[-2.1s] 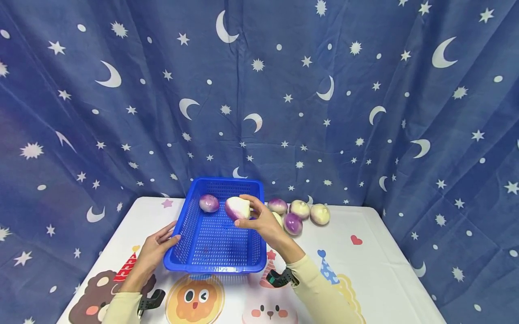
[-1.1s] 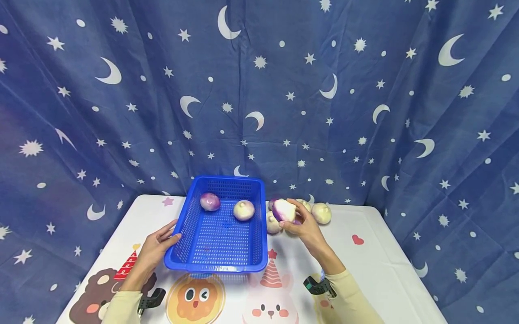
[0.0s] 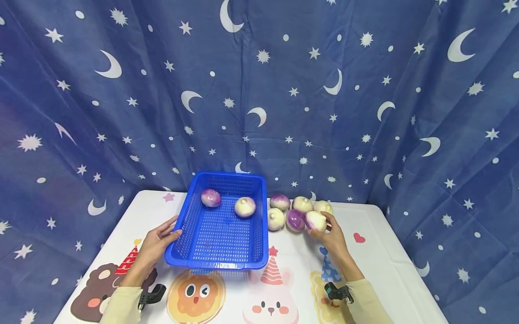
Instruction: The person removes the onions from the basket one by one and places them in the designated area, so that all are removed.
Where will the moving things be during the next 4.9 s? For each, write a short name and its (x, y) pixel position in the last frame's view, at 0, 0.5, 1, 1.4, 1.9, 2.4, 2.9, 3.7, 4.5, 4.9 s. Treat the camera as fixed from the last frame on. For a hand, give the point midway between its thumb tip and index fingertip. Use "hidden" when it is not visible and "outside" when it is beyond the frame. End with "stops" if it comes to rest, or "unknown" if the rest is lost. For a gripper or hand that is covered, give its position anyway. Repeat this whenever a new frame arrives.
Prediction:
right hand: (314, 222) (317, 226) (318, 228) (319, 228) (323, 224) (315, 214) (301, 212) (280, 208) (249, 206) (241, 199)

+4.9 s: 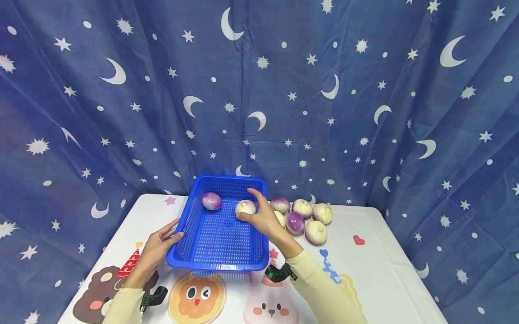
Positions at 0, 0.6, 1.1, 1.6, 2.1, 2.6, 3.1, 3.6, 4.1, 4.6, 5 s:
mostly white onion: (245, 210) (245, 210) (245, 210) (245, 210) (241, 210) (238, 208) (236, 209) (229, 206) (222, 204) (222, 207) (230, 209)
right hand: (241, 200) (233, 196) (232, 196) (235, 197) (237, 201) (235, 205) (231, 208) (225, 204) (219, 203) (219, 207) (225, 209)

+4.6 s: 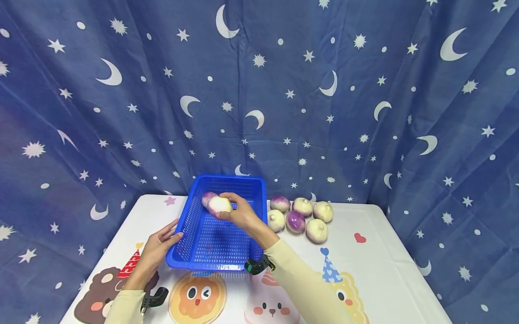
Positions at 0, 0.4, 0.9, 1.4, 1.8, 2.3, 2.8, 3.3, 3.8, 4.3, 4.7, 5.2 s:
mostly white onion: (220, 207) (227, 210) (239, 210) (255, 206) (269, 209) (283, 219) (284, 229) (282, 237) (279, 240) (280, 244) stops
right hand: (217, 207) (224, 209) (236, 210) (254, 207) (268, 210) (282, 219) (285, 230) (282, 237) (280, 240) (284, 240) (290, 227) (287, 221)

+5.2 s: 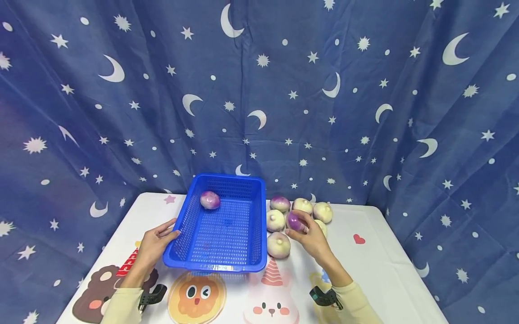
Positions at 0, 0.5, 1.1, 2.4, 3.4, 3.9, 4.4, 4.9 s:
purple onion: (210, 201) (210, 201) (210, 201) (210, 201) (209, 200) (207, 202) (205, 213) (203, 218)
right hand: (288, 221) (274, 207) (257, 199) (216, 192) (209, 201) (206, 205) (205, 210) (199, 218)

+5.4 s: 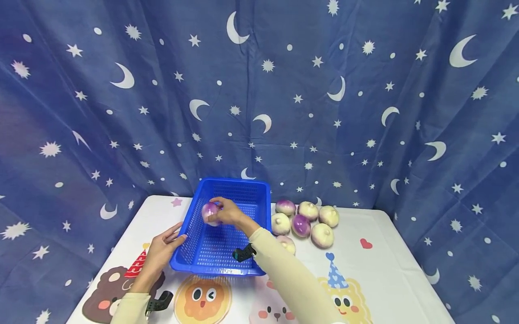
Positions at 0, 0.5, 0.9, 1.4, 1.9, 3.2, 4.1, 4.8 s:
purple onion: (211, 213) (216, 212) (222, 211) (225, 213) (240, 215) (294, 240) (307, 247) (308, 249)
right hand: (207, 212) (213, 210) (219, 209) (223, 211) (237, 214) (292, 238) (305, 243) (307, 245)

